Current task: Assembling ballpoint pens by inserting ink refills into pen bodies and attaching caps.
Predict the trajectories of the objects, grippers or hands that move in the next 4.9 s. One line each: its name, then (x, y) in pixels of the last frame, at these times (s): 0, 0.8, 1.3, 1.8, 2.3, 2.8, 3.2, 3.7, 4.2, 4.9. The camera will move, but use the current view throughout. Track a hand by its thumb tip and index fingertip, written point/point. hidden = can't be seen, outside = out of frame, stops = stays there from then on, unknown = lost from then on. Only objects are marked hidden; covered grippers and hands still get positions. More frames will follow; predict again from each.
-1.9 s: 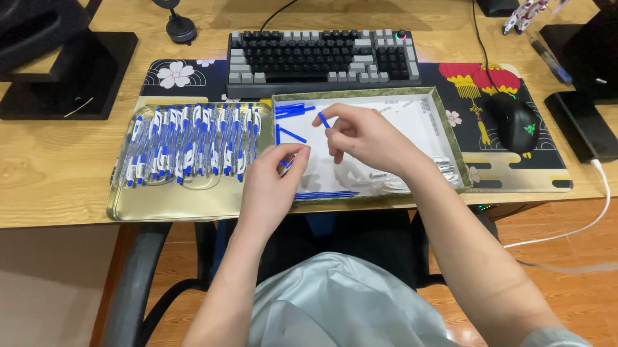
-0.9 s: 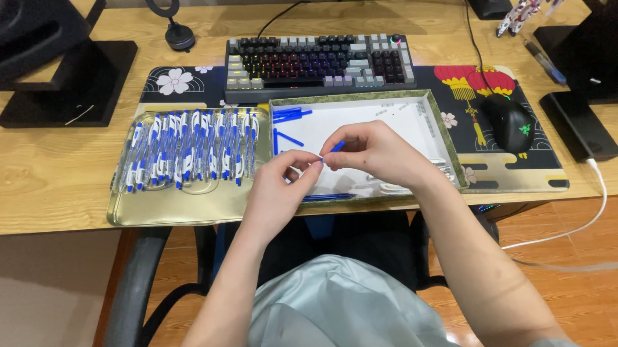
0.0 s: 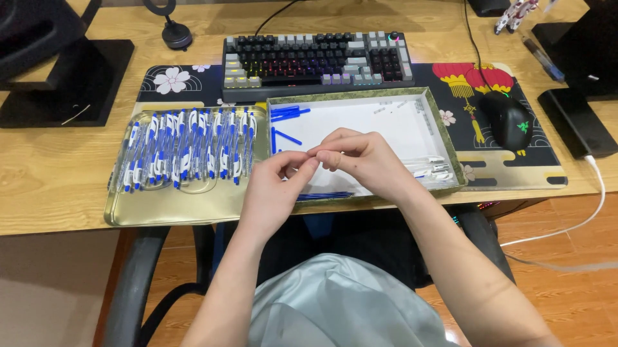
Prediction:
clear pen with white clip: (289, 173) (289, 172) (282, 198) (282, 197) (283, 195) (205, 139) (193, 127) (202, 142) (215, 152) hidden
left hand: (313, 163)/(315, 158) (315, 159)/(316, 157) (273, 146)/(278, 167) (272, 146)/(273, 169) (268, 142)/(277, 171) (211, 144)/(199, 129) (186, 120)/(173, 113) (206, 145)/(203, 135) (221, 152)/(219, 140) (218, 151)/(215, 147)
right hand: (317, 156)/(311, 153) (325, 156)/(310, 145) (333, 146)/(317, 139) (327, 150)/(312, 145) (333, 154)/(319, 151) (336, 155)/(321, 151) (336, 155)/(320, 151) (336, 156)/(321, 152) (333, 162)/(321, 155) (364, 156)/(362, 146)

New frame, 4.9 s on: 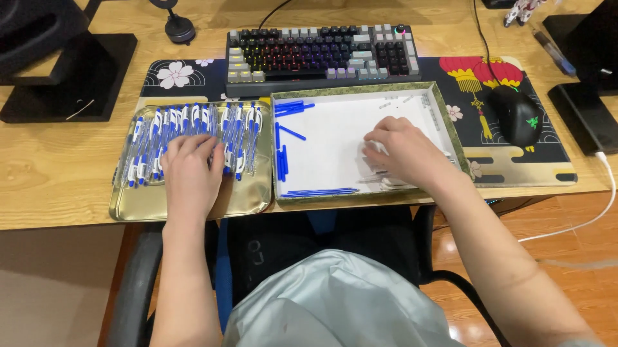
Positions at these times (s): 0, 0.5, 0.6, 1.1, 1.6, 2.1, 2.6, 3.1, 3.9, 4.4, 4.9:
clear pen barrel with white clip: hidden (396, 159) (397, 159) (350, 132) (331, 137) (333, 138) (334, 138) (333, 138) (304, 152) (319, 169) (314, 173)
small metal spring: hidden hidden hidden hidden hidden hidden hidden hidden (386, 123) (341, 155) (338, 155)
left hand: (221, 147)/(218, 142) (233, 141)/(231, 136) (235, 141)/(235, 135) (323, 157)/(324, 140) (318, 157)/(320, 146) (320, 158)/(322, 147) (320, 158)/(322, 148) (319, 156)/(321, 145) (277, 129)/(298, 139) (341, 166)/(342, 154) (335, 166)/(343, 158)
right hand: (369, 152)/(367, 142) (390, 161)/(388, 157) (395, 161)/(390, 157) (357, 130)/(356, 120) (391, 138)/(406, 116) (397, 140)/(417, 123) (420, 125)/(429, 118) (425, 139)/(418, 130) (387, 123)/(385, 111) (345, 149)/(341, 136) (340, 151)/(337, 139)

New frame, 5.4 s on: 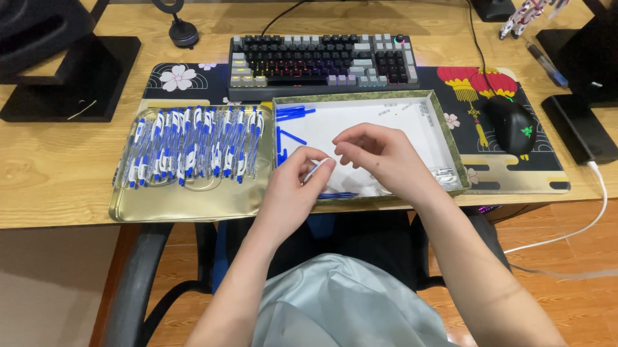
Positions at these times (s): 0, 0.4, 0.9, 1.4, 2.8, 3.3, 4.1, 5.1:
clear pen barrel with white clip: (312, 172) (294, 167) (294, 161) (284, 160) (308, 173) (306, 170) (302, 171) (296, 170)
blue ink refill: hidden hidden hidden (327, 144) (360, 118) (354, 124) hidden hidden
blue pen plunger cap: hidden hidden hidden hidden (302, 112) (302, 112) (302, 112) (288, 115)
left hand: (332, 163)/(333, 161) (310, 154)/(317, 159) (314, 156)/(313, 151) (304, 152)/(305, 150) (329, 164)/(330, 160) (325, 161)/(321, 154) (322, 161)/(324, 156) (314, 161)/(317, 159)
right hand: (339, 149)/(333, 143) (322, 197)/(322, 189) (322, 179)/(320, 177) (350, 144)/(344, 141) (331, 145)/(329, 145) (326, 149)/(320, 139) (313, 138)/(311, 119) (304, 127)/(305, 124)

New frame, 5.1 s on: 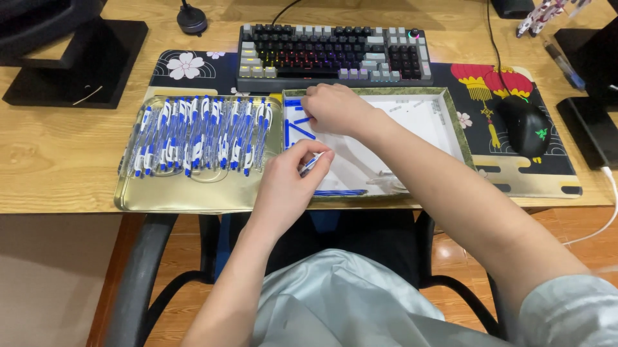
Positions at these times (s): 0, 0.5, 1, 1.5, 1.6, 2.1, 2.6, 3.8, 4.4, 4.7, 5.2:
clear pen barrel with white clip: (309, 165) (275, 155) (291, 160) (291, 162) (291, 163) (289, 161) (284, 180) (287, 189) (242, 174) (168, 139) (201, 119)
blue pen plunger cap: (302, 108) (322, 118) (335, 148) (337, 137) (337, 139) (333, 135) (271, 136) (269, 148) (214, 139) (202, 142) (183, 147)
left hand: (328, 157)/(331, 154) (294, 138)/(304, 141) (315, 149)/(320, 146) (318, 149)/(320, 145) (319, 151)/(321, 146) (322, 145)/(326, 142) (260, 126)/(261, 161) (262, 132)/(267, 151) (201, 122)/(217, 143) (105, 118)/(139, 104) (196, 125)/(191, 122)
right hand: (314, 121)/(315, 118) (327, 135)/(323, 133) (332, 146)/(321, 144) (336, 126)/(329, 123) (336, 128)/(329, 122) (391, 91)/(382, 98) (506, 117)/(520, 98) (509, 125)/(525, 103) (506, 126)/(522, 104) (507, 126)/(527, 105) (505, 127)/(527, 105)

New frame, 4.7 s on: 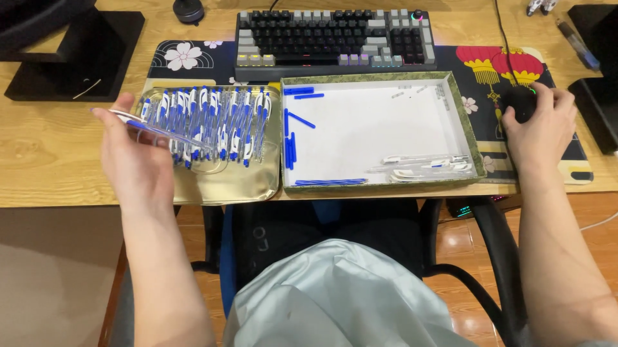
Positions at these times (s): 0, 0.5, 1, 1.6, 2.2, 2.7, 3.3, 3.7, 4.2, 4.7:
clear pen barrel with white clip: (162, 131) (195, 110) (214, 123) (227, 133) (228, 133) hidden hidden hidden hidden hidden
blue pen plunger cap: (190, 132) (173, 138) (209, 143) hidden hidden hidden hidden hidden hidden hidden
black computer mouse: (522, 110) (522, 110) (522, 111) (522, 111) (528, 117) (521, 118) (528, 122) stops
clear pen barrel with white clip: hidden hidden hidden hidden (418, 159) (418, 159) (418, 159) (418, 159) (416, 147) (384, 142)
left hand: (97, 110)/(132, 95) (190, 116)/(185, 113) (218, 126)/(215, 131) (233, 130)/(229, 129) (234, 124)/(232, 125) (319, 136)/(320, 135) (331, 151)/(331, 153) (330, 152)/(331, 153) (331, 154)/(331, 154) (357, 151)/(351, 128)
right hand: (513, 110)/(534, 88) (511, 112)/(534, 87) (509, 112)/(534, 87) (511, 112)/(529, 89) (518, 115)/(533, 97) (526, 83)/(541, 67) (419, 156)/(416, 153) (428, 155)/(426, 159) (427, 146)/(423, 151) (385, 146)/(378, 140)

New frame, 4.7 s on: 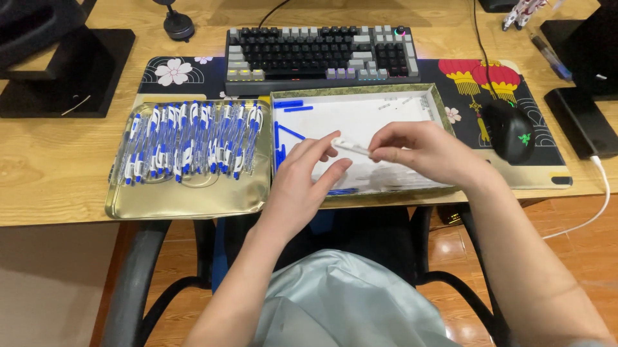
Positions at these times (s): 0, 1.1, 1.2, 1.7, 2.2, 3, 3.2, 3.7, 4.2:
clear pen barrel with white clip: (372, 152) (320, 175) (319, 176) (310, 155) (325, 167) (312, 165) (310, 166) (302, 157) (299, 156)
small metal spring: hidden hidden hidden (408, 108) (345, 151) (332, 151) (329, 151) hidden hidden
left hand: (346, 162)/(339, 140) (312, 146)/(324, 147) (312, 146)/(324, 148) (326, 153)/(324, 139) (340, 166)/(342, 151) (331, 164)/(326, 154) (332, 162)/(325, 153) (318, 153)/(313, 144) (314, 152)/(310, 145)
right hand: (373, 156)/(366, 150) (405, 122)/(413, 115) (410, 116)/(413, 114) (412, 111)/(410, 105) (350, 151)/(344, 141) (335, 151)/(332, 142) (334, 154)/(330, 146) (336, 192)/(334, 178) (335, 187)/(338, 185)

